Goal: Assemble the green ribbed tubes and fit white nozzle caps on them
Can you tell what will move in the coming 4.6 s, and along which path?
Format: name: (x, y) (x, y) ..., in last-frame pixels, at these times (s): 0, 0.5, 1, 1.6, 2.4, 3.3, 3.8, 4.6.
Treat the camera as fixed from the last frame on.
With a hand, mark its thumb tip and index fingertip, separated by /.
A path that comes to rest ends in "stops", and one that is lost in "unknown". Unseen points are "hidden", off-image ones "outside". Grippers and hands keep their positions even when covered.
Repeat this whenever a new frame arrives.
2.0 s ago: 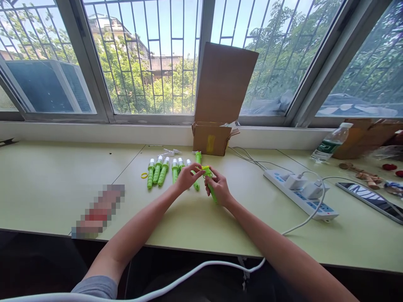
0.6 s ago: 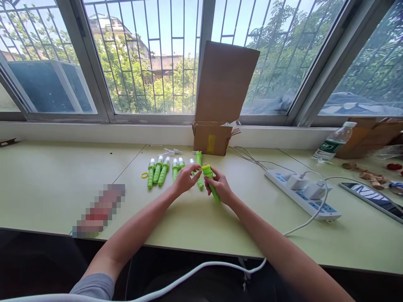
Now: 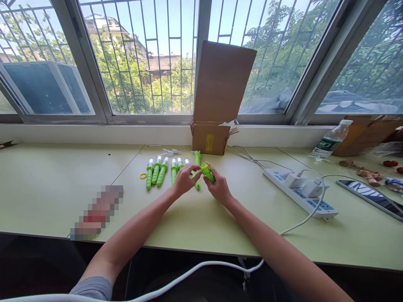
right hand: (205, 178)/(207, 162) (208, 178)/(208, 162) (207, 178)/(208, 162) (204, 179)/(205, 165) (204, 178)/(204, 166) (206, 178)/(201, 171) (201, 180)/(201, 177) (202, 180)/(203, 181)

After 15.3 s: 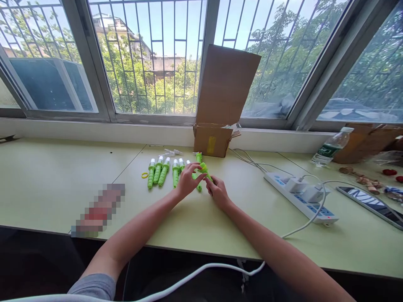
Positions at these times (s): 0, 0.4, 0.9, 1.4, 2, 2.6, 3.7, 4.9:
right hand: (205, 179)/(207, 185) (207, 178)/(205, 182) (208, 177)/(205, 182) (211, 173)/(207, 178) (206, 177)/(205, 182) stops

